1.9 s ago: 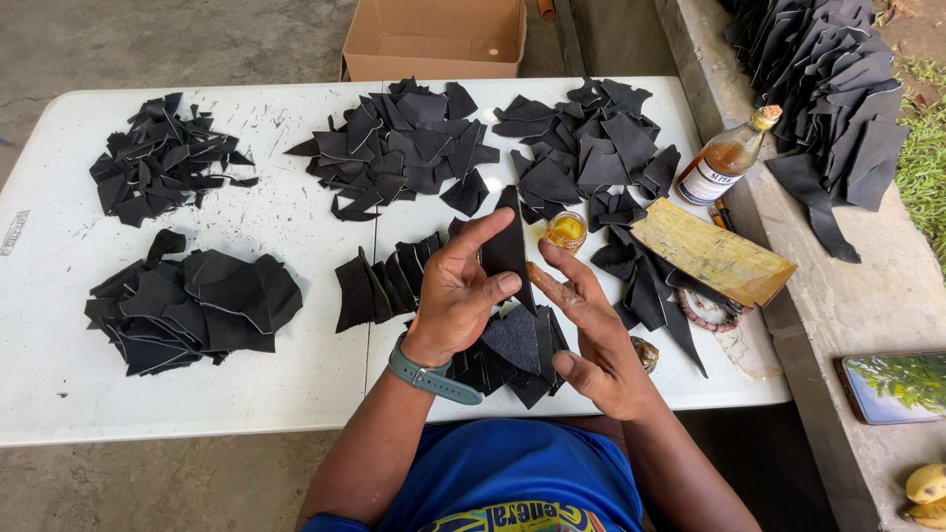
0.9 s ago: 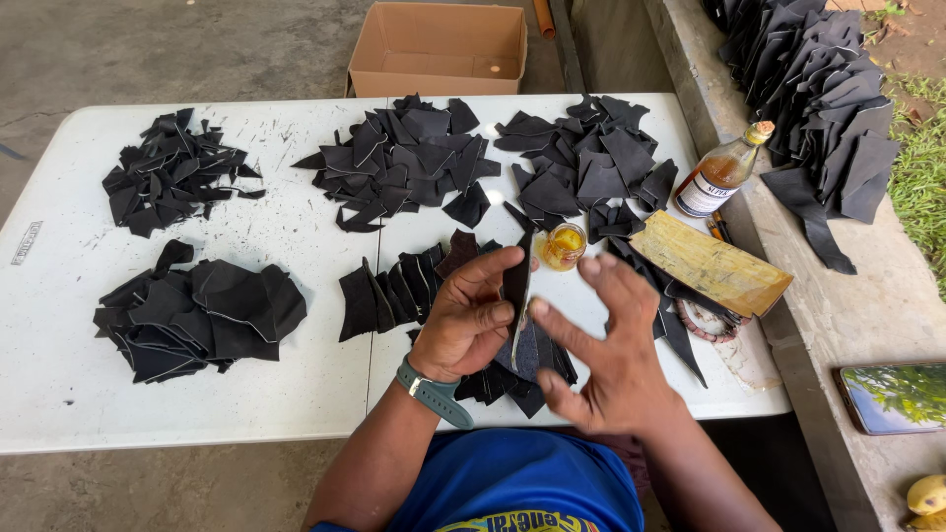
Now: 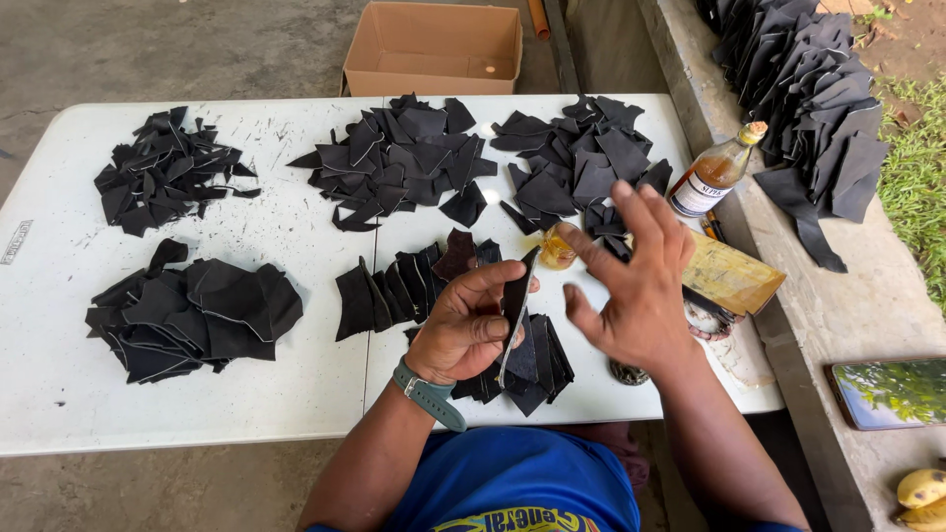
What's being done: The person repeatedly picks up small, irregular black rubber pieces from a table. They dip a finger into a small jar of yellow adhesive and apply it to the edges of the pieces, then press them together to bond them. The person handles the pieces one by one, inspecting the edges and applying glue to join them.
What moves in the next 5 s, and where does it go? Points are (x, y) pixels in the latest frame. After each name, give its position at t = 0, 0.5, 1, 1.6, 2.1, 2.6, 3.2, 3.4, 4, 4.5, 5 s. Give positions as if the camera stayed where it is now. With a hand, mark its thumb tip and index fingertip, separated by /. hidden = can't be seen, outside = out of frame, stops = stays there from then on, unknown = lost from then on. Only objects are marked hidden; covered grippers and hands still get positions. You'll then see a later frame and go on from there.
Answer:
triangular black rubber piece: (516, 303) (514, 292) (513, 294) (506, 280) (501, 280) (517, 307) (497, 286) (494, 301) (497, 340) (497, 349) (497, 349)
broad angular black rubber piece: (544, 194) (544, 194) (544, 194) (544, 194) (544, 194) (544, 194) (544, 194) (544, 194) (544, 194) (503, 221) (495, 253)
left hand: (500, 330)/(518, 270) (502, 314)/(516, 258) (502, 316)/(514, 260) (500, 301)/(507, 246) (497, 297)/(503, 245) (513, 328)/(523, 276) (484, 297)/(481, 253) (476, 313)/(483, 314) (488, 348)/(497, 325) (501, 222)/(501, 210) (487, 251)/(492, 242)
right hand: (571, 303)/(567, 247) (539, 372)/(523, 329) (551, 326)/(544, 273) (525, 396)/(516, 344) (528, 428)/(511, 385) (563, 296)/(562, 247) (605, 298)/(626, 246) (618, 272)/(638, 220) (558, 216)/(556, 151) (526, 234)/(536, 157) (550, 276)/(556, 245)

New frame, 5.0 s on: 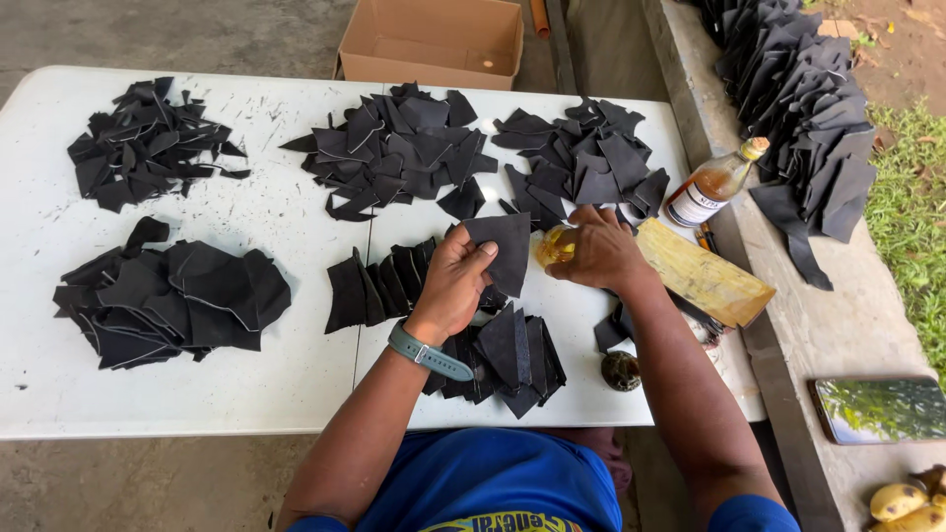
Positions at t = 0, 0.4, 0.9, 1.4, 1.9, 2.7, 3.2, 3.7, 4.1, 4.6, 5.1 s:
broad angular black rubber piece: (501, 248) (495, 259) (487, 260) (515, 276) (512, 284) (518, 301) (516, 302) (496, 290) (500, 303) (499, 305) (512, 300)
left hand: (494, 246)/(499, 237) (496, 259)/(487, 238) (479, 272)/(474, 251) (517, 294)/(502, 282) (522, 298)/(532, 256) (519, 310)/(530, 259) (515, 307)/(527, 258) (494, 304)/(498, 256) (500, 315)/(508, 264) (499, 316)/(505, 269) (517, 312)/(520, 259)
right hand: (552, 275)/(559, 244) (555, 276)/(561, 248) (564, 265)/(568, 232) (536, 262)/(565, 189) (557, 262)/(575, 199) (560, 317)/(557, 257) (559, 333)/(550, 287) (581, 276)/(588, 244) (557, 272)/(563, 244) (571, 271)/(565, 239) (590, 329)/(560, 264)

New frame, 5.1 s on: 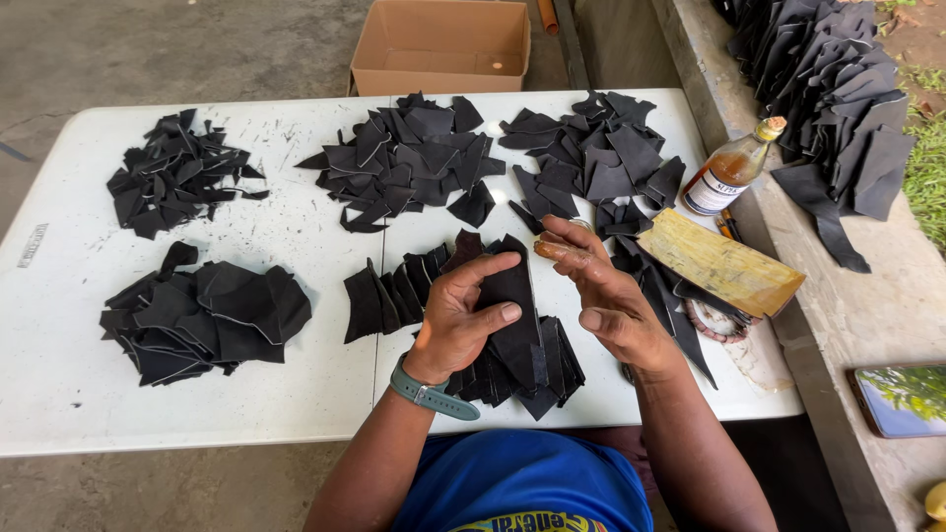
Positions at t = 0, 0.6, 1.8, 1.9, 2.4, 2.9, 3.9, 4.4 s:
broad angular black rubber piece: (510, 300) (502, 283) (507, 278) (504, 278) (516, 299) (508, 288) (513, 299) (513, 303)
left hand: (516, 312)/(516, 258) (515, 303)/(507, 236) (508, 310)/(516, 231) (505, 308)/(512, 231) (518, 334)/(529, 256) (509, 317)/(521, 241) (529, 321)/(534, 268) (515, 323)/(524, 262)
right hand: (585, 325)/(553, 261) (558, 342)/(532, 273) (545, 368)/(534, 310) (540, 381)/(527, 331) (550, 323)/(544, 274) (544, 329)/(530, 285) (570, 364)/(552, 324) (564, 341)/(568, 269)

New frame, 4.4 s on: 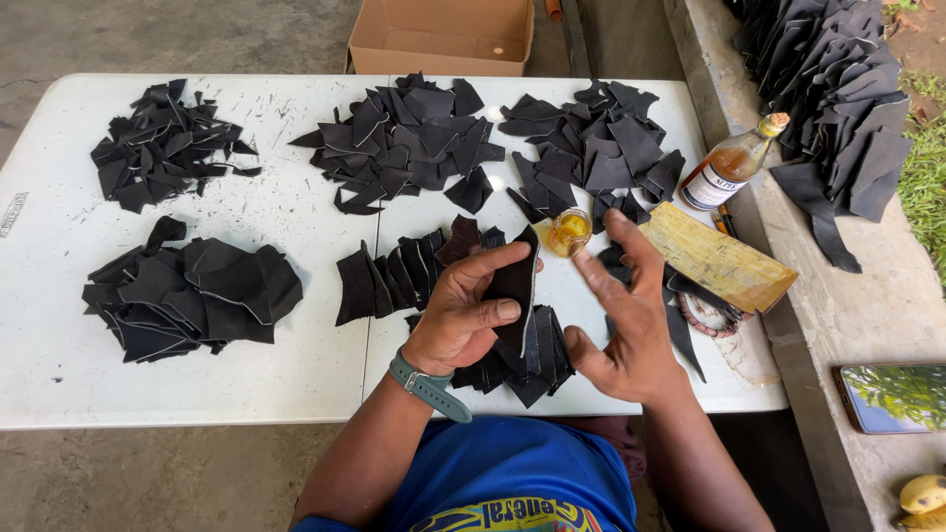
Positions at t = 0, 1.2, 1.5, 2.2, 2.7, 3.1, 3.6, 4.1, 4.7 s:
broad angular black rubber piece: (513, 288) (520, 285) (504, 280) (466, 253) (460, 235) (455, 250) stops
pointed black rubber piece: (664, 173) (664, 173) (664, 173) (664, 173) (664, 173) (627, 140) (500, 206) (457, 260) (486, 273)
left hand: (513, 309)/(524, 247) (511, 305)/(528, 253) (494, 296)/(504, 243) (460, 246)/(452, 227) (444, 242)/(449, 237) (429, 274)/(449, 260) (527, 207)/(532, 199) (468, 231)/(477, 243) (495, 258)/(496, 242)
right hand: (563, 329)/(570, 255) (612, 282)/(634, 219) (616, 302)/(643, 241) (607, 312)/(630, 254) (601, 190)/(600, 114) (624, 152)/(638, 98) (546, 233)/(575, 170) (566, 258)/(569, 232) (573, 261)/(570, 231)

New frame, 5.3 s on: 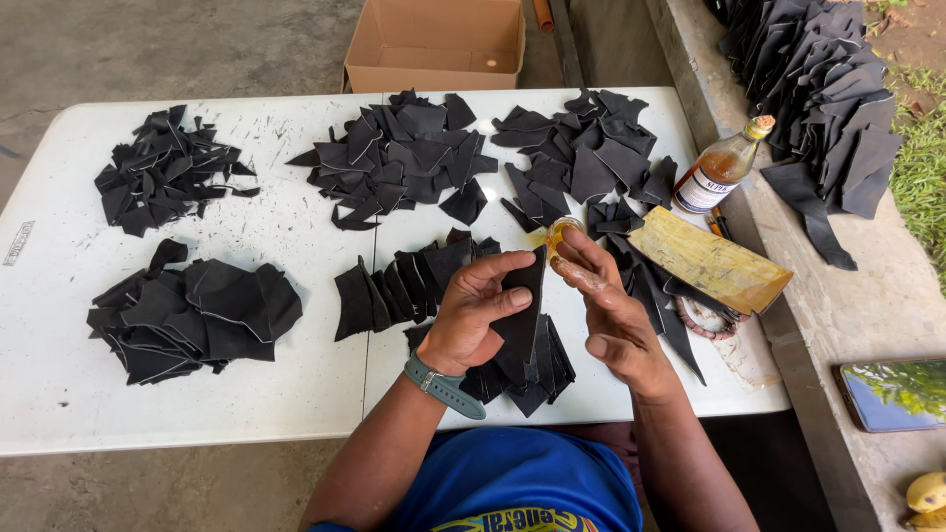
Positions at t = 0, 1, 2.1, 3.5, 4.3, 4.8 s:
pointed black rubber piece: (519, 307) (512, 307) (487, 302) (499, 259) (518, 312) (524, 333)
left hand: (527, 298)/(530, 259) (513, 300)/(523, 261) (496, 292)/(500, 261) (505, 288)/(502, 212) (503, 336)/(526, 265) (501, 355)/(532, 289)
right hand: (589, 351)/(561, 273) (554, 338)/(543, 281) (577, 260)/(570, 220) (550, 372)/(527, 348) (562, 325)/(550, 291) (572, 325)/(565, 277)

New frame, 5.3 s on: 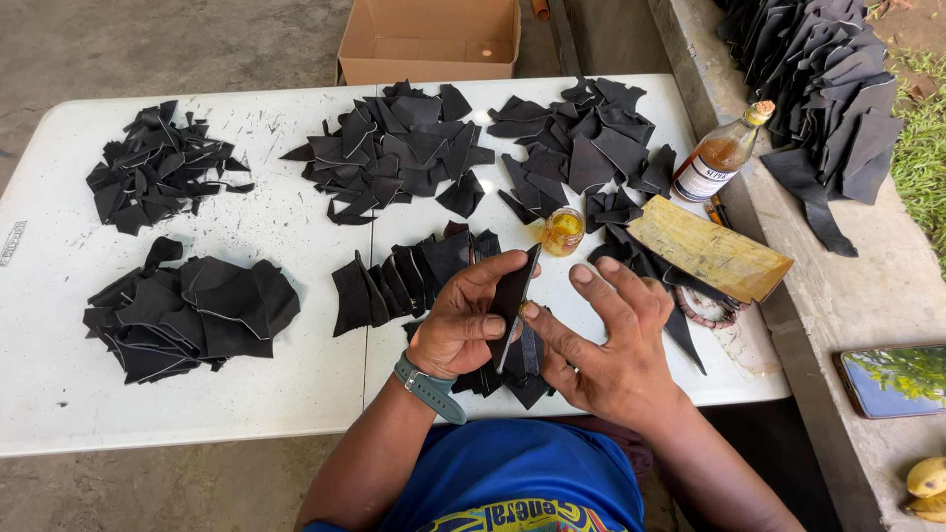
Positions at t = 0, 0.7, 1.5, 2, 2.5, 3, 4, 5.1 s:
pointed black rubber piece: (510, 303) (514, 297) (512, 296) (500, 307) (499, 333) (495, 333) (498, 346) (498, 346)
wide black rubber patch: (621, 152) (621, 152) (621, 152) (621, 152) (621, 152) (604, 146) (526, 240) (488, 289)
left hand: (496, 325)/(520, 258) (500, 316)/(522, 247) (505, 308)/(501, 239) (486, 319)/(486, 325) (495, 372)/(499, 352) (479, 335)/(470, 309) (515, 240)/(511, 227) (471, 243)/(512, 255)
right hand: (552, 340)/(525, 313) (536, 412)/(507, 387) (632, 269)/(650, 211) (661, 285)/(683, 230) (618, 196)/(636, 138) (585, 188)/(578, 116) (580, 256)/(590, 201) (562, 265)/(558, 240)

